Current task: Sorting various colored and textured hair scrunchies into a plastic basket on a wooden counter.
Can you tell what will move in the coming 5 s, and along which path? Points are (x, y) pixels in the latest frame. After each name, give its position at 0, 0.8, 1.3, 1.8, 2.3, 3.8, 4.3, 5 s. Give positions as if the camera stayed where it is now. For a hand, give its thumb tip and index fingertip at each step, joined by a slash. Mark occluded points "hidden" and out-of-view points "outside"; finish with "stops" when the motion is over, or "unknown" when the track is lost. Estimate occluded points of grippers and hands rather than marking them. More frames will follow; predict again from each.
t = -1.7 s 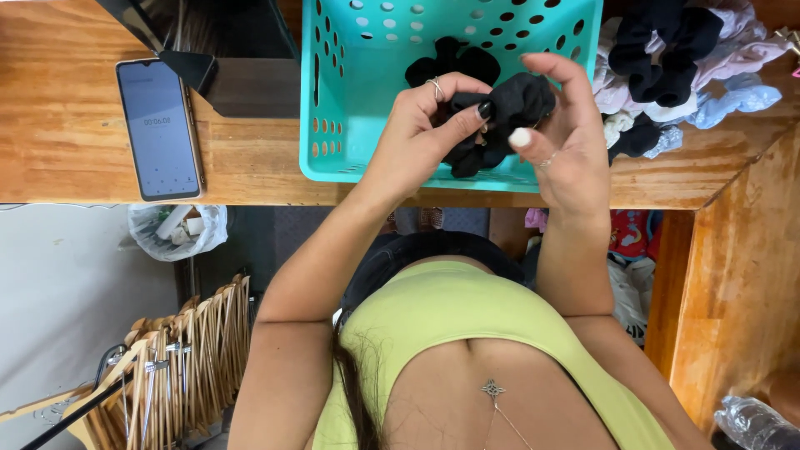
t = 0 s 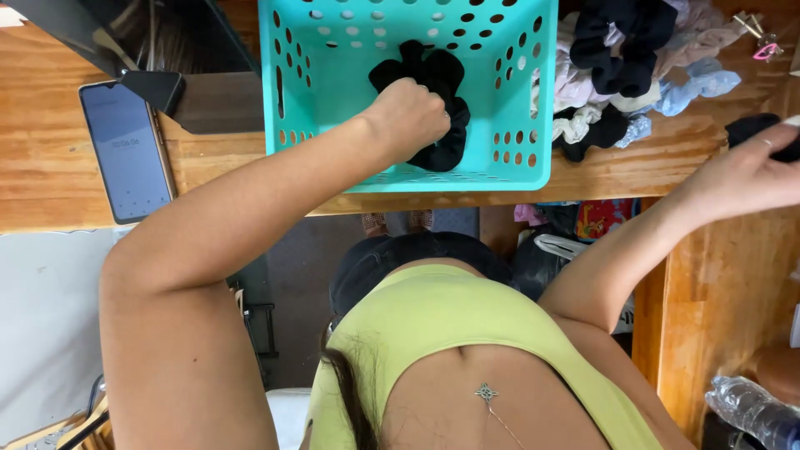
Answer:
black scrunchie: (760, 135) (663, 128) stops
black scrunchie: (444, 140) (477, 133) (463, 125) (472, 116) (472, 118) (456, 102) (457, 107) (481, 115)
left hand: (406, 119)/(410, 139) (442, 131)/(459, 130) (454, 114)/(449, 113) (461, 113)/(455, 92) (474, 110)/(464, 73) (422, 118)/(392, 79) (422, 114)/(397, 74) (445, 148)/(454, 54)
right hand: outside (588, 86)/(594, 78) (502, 159)/(527, 68) (532, 98)/(533, 95) (489, 108)/(491, 101) (510, 127)/(540, 81) (508, 148)/(530, 65) (527, 157)/(529, 75)

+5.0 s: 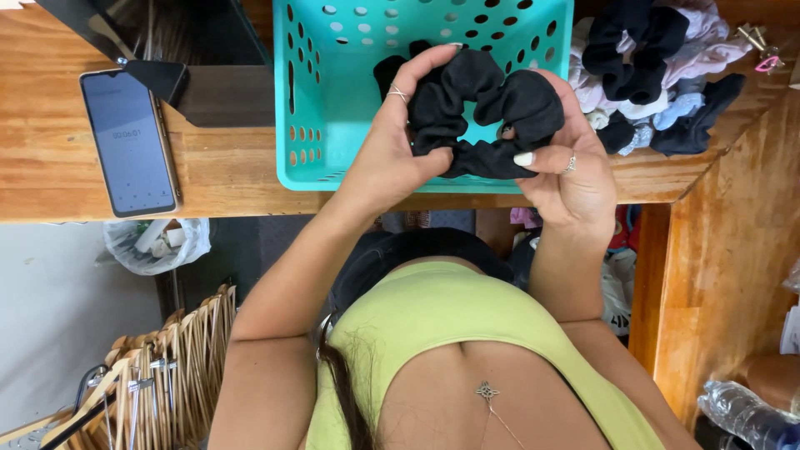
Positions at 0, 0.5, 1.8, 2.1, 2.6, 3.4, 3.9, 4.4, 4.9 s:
black scrunchie: (482, 115) (785, 85) (715, 123) stops
black scrunchie: (395, 69) (428, 83) (479, 134) (477, 146) (453, 123) (461, 129) (509, 147) (619, 154) (597, 162)
left hand: (446, 147)/(459, 52) (377, 87)/(407, 81) (439, 113)/(433, 59) (435, 166)/(480, 97) (401, 97)/(413, 94) (410, 94)/(409, 97) (453, 113)/(442, 117) (445, 165)/(441, 131) (465, 208)/(450, 150)
right hand: (527, 158)/(531, 77) outside/(792, 144) (517, 112)/(515, 98) (499, 112)/(492, 96) (504, 132)/(515, 81) (510, 152)/(514, 119) (531, 149)/(542, 124) (644, 145)/(653, 126) (602, 96)/(639, 54)

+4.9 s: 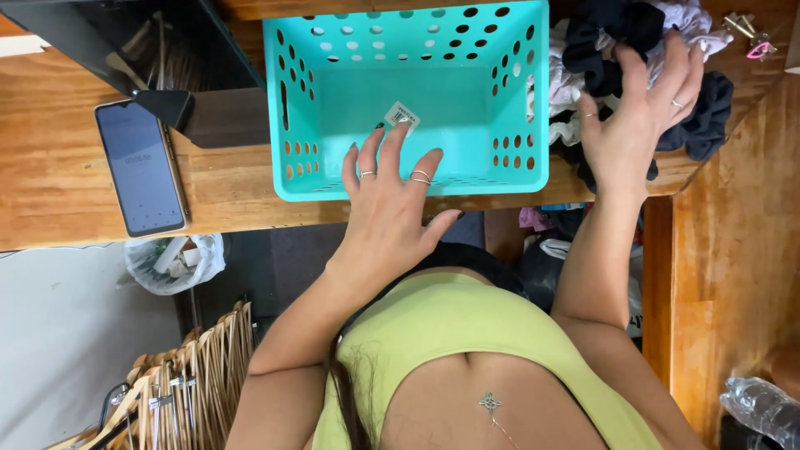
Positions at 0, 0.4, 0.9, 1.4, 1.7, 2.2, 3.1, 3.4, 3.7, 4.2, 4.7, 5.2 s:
black scrunchie: (609, 41) (579, 124) (445, 162) (392, 92) (367, 74) (332, 77) stops
pale pink velvet scrunchie: (565, 81) (565, 81) (565, 81) (596, 36) (610, 52) (463, 112) (403, 97) (378, 92) stops
white scrunchie: (615, 105) (615, 105) (615, 105) (615, 105) (615, 105) (615, 105) (570, 53) (617, 43) (506, 118) (488, 112) (389, 101) (362, 126)
left hand: (456, 213)/(436, 157) (474, 205)/(457, 160) (407, 168)/(449, 129) (349, 99)/(386, 105) (346, 105)/(382, 57) (428, 109)/(405, 69) (381, 104)/(392, 62) (461, 160)/(440, 70) (478, 146)/(476, 66) (473, 161)/(429, 49) (363, 153)/(403, 101) (374, 147)/(364, 99)
right hand: (587, 96)/(618, 53) (599, 141)/(617, 133) (603, 87)/(605, 80) (612, 71)/(618, 67) (661, 77)/(675, 80) (556, 91)/(566, 82) (553, 99)/(548, 87) (630, 72)/(646, 71) (542, 122)/(548, 105) (530, 120)/(548, 87) (591, 85)/(610, 76) (570, 132)/(563, 121)

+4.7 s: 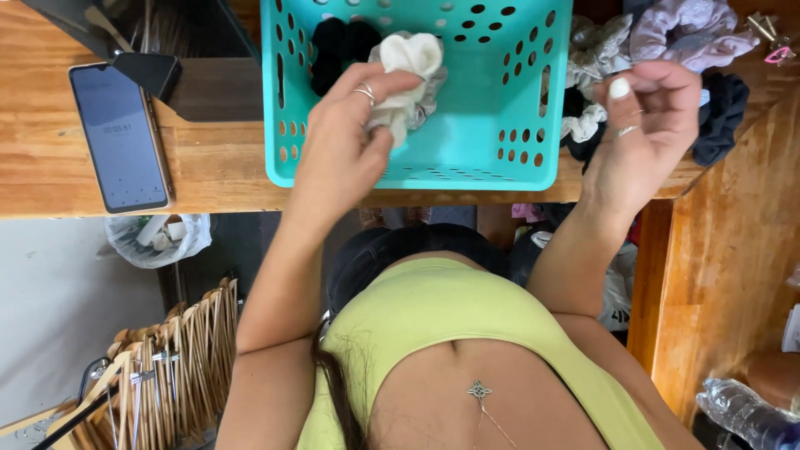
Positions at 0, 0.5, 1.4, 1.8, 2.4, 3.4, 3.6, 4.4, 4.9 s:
white scrunchie: (402, 81) (370, 106) (331, 108) stops
shiny cream scrunchie: (582, 122) (577, 116) (461, 126) (448, 135) (428, 139) stops
shiny beige scrunchie: (598, 53) (598, 53) (598, 53) (598, 53) (593, 53) (506, 107) (506, 116) (460, 60) (460, 60)
pink velvet scrunchie: (688, 34) (688, 34) (688, 34) (688, 34) (688, 34) (688, 34) (688, 34) (693, 35) (588, 97)
left hand: (370, 137)/(419, 83) (380, 131)/(373, 76) (418, 130)/(435, 114) (424, 136)/(431, 112) (409, 101)/(386, 21) (462, 133)/(443, 70) (453, 138)/(450, 47) (461, 149)/(460, 82) (478, 160)/(452, 63)
right hand: (619, 79)/(642, 71) (584, 126)/(579, 114) (476, 153)/(512, 83) (510, 109)/(518, 95) (605, 66)/(592, 50) (562, 109)/(575, 100) (574, 92)/(595, 93) (645, 74)/(677, 49) (621, 136)/(645, 111)

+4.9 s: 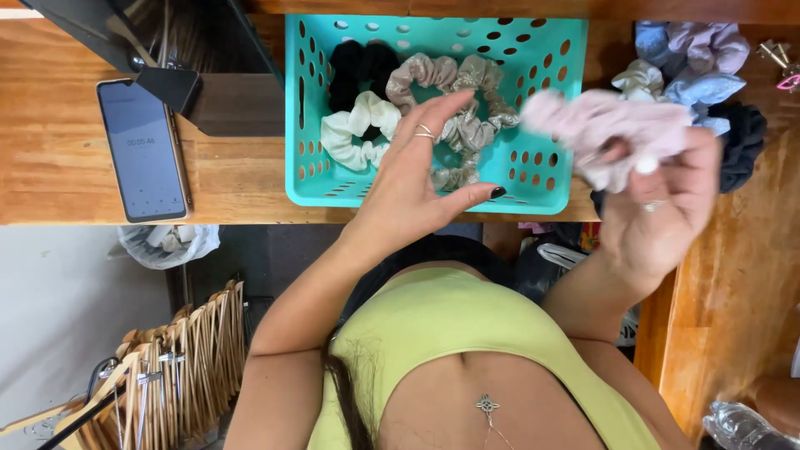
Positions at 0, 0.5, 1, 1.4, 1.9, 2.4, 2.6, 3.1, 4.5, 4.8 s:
pink velvet scrunchie: (609, 132) (498, 149) (504, 144) (470, 148) (457, 148) stops
white scrunchie: (639, 81) (639, 81) (639, 81) (652, 86) (716, 66) (513, 151) (486, 143) (379, 129) (361, 134) (361, 134)
black scrunchie: (613, 119) (613, 119) (613, 119) (613, 119) (613, 119) (613, 119) (613, 119) (603, 135) (523, 119) (533, 120)
left hand: (496, 187)/(473, 93) (446, 123)/(444, 103) (458, 149)/(470, 88) (416, 144)/(448, 104) (449, 132)/(441, 96) (454, 162)/(436, 97) (426, 163)/(445, 167) (358, 158)/(389, 128) (514, 175)/(492, 62) (476, 156)/(491, 118)
right hand: (639, 168)/(663, 143) (561, 160)/(562, 154) (567, 130)/(578, 121) (674, 97)/(682, 92) (714, 96)/(730, 76) (582, 144)/(587, 122) (542, 148)/(559, 121) (623, 135)/(639, 115) (560, 132)/(590, 123) (574, 121)/(582, 118)

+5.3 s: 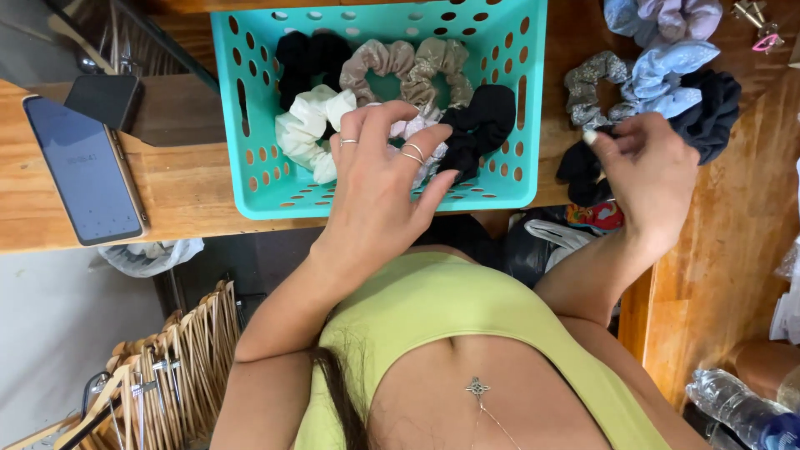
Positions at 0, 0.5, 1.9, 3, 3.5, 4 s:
black scrunchie: (588, 169) (659, 131) (382, 100) stops
shiny silver-gray scrunchie: (595, 89) (595, 89) (582, 83) (477, 127) (472, 109) (452, 89)
left hand: (452, 170)/(444, 131) (451, 169)/(421, 95) (408, 139)/(381, 58) (446, 144)/(400, 63) (426, 146)/(424, 57) (431, 167)/(415, 117)
right hand: (594, 136)/(616, 134) (666, 170)/(698, 139) (598, 62)/(618, 29) (534, 107)/(558, 86) (525, 92)/(556, 50) (673, 31)/(667, 10)

